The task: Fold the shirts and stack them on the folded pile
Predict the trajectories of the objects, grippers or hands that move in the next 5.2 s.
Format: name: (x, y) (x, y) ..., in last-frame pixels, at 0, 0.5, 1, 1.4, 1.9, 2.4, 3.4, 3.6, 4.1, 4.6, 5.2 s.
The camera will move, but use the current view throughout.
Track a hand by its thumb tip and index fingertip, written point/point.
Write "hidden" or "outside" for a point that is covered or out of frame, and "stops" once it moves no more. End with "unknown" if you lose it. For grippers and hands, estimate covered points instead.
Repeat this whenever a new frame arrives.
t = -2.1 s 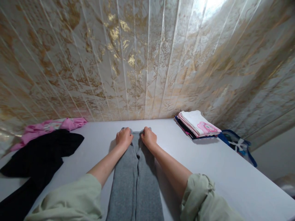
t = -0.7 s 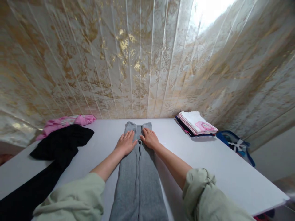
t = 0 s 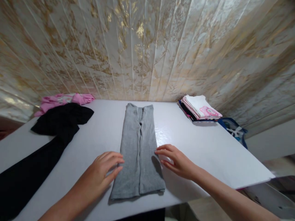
left hand: (122, 165)/(125, 162) (121, 166)/(120, 169) (121, 152)/(121, 146) (126, 159)/(123, 144) (129, 153)/(125, 139) (129, 148)/(128, 135) (121, 157)/(124, 155) (123, 159)/(126, 157) (123, 164)/(123, 165) (123, 169)/(124, 169) (122, 166)/(121, 167)
right hand: (162, 158)/(154, 152) (163, 174)/(155, 170) (153, 167)/(151, 150) (150, 163)/(153, 145) (149, 154)/(152, 139) (148, 148)/(150, 134) (157, 161)/(150, 151) (158, 164)/(152, 159) (161, 170)/(158, 170) (164, 177)/(160, 176) (161, 174)/(160, 175)

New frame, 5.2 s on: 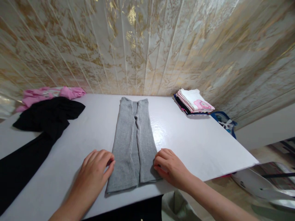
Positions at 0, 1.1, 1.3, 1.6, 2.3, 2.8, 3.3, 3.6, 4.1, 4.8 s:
left hand: (115, 160)/(114, 161) (121, 130)/(123, 122) (121, 130)/(122, 122) (120, 131)/(120, 123) (123, 159)/(124, 154) (133, 185)/(134, 183) (130, 191)/(133, 186) (125, 194)/(130, 182) (115, 186)/(126, 181) (111, 183)/(123, 179)
right hand: (155, 165)/(155, 166) (146, 133)/(146, 123) (147, 131)/(148, 121) (148, 134)/(147, 123) (157, 162)/(149, 156) (143, 178)/(142, 177) (149, 189)/(140, 178) (156, 181)/(149, 175) (164, 174)/(152, 172) (160, 174)/(150, 173)

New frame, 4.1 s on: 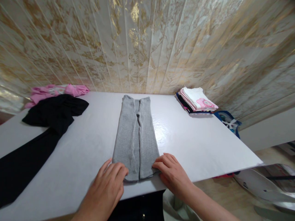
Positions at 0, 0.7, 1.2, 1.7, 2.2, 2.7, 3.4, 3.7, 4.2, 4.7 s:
gray shirt: (136, 136) (136, 137) (136, 146) (135, 144) (135, 136) (135, 126) (135, 124) (135, 123) (138, 124) (136, 121)
left hand: (117, 181)/(128, 176) (113, 178)/(125, 175) (118, 158)/(123, 154) (123, 150)/(124, 149) (124, 132)/(123, 133) (128, 107)/(128, 107) (124, 105)/(123, 104) (126, 104)/(125, 103) (127, 103)/(126, 103) (122, 110)/(121, 111)
right hand: (166, 171)/(153, 169) (161, 171)/(151, 170) (155, 156)/(155, 157) (154, 152)/(149, 146) (152, 133)/(150, 132) (145, 109)/(144, 106) (148, 107)/(148, 104) (150, 106)/(149, 105) (149, 106)/(150, 107) (153, 111)/(153, 111)

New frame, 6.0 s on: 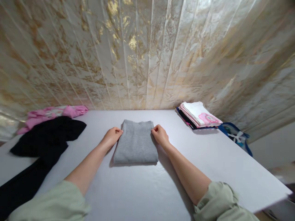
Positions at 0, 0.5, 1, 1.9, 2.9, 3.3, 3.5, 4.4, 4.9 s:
gray shirt: (136, 142) (139, 144) (139, 144) (138, 143) (137, 141) (137, 142) (137, 142) (137, 141) (140, 102)
left hand: (124, 131)/(122, 133) (122, 133)/(122, 134) (124, 132)/(123, 134) (123, 126)/(123, 129) (125, 121)/(124, 123) (135, 122)/(138, 120) (141, 129)/(143, 124) (131, 121)/(129, 122) (127, 100)/(129, 97)
right hand: (153, 130)/(154, 131) (153, 130)/(152, 133) (150, 131)/(152, 134) (153, 127)/(153, 129) (152, 123)/(152, 123) (148, 122)/(146, 119) (144, 127)/(144, 121) (149, 126)/(148, 125) (155, 101)/(153, 100)

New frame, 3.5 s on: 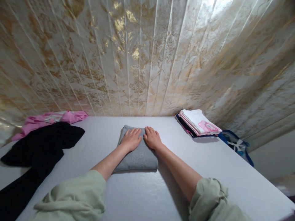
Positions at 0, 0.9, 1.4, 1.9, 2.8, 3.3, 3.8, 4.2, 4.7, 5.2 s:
gray shirt: (137, 150) (136, 149) (141, 111) (137, 156) stops
left hand: (141, 137)/(142, 131) (131, 128)/(129, 128) (128, 108)/(130, 105) (123, 177)/(129, 168) (135, 165)/(137, 167) (133, 168)/(135, 166) (136, 169)/(139, 167) (136, 169)/(138, 166) (130, 171)/(135, 172) (137, 174)/(141, 169)
right hand: (144, 134)/(144, 128) (149, 133)/(148, 132) (156, 110)/(154, 108) (159, 174)/(153, 164) (147, 162)/(142, 162) (155, 161)/(148, 164) (147, 166)/(145, 164) (149, 164)/(146, 162) (149, 167)/(146, 167) (145, 167)/(142, 165)

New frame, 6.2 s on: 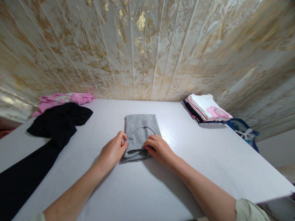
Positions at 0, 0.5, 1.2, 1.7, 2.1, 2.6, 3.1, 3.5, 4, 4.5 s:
left hand: (126, 143)/(127, 141) (129, 150)/(132, 151) (130, 152)/(127, 155) (155, 163)/(154, 143) (154, 158)/(158, 146) (161, 148)/(162, 150) (160, 156)/(162, 144) (149, 163)/(149, 147) (130, 150)/(139, 148) (121, 132)/(124, 125)
right hand: (146, 147)/(143, 149) (145, 149)/(141, 148) (150, 144)/(152, 149) (162, 132)/(159, 131) (164, 132)/(162, 131) (163, 134)/(161, 133) (162, 134)/(158, 133) (156, 139)/(152, 139) (155, 141)/(152, 142) (160, 135)/(155, 130)

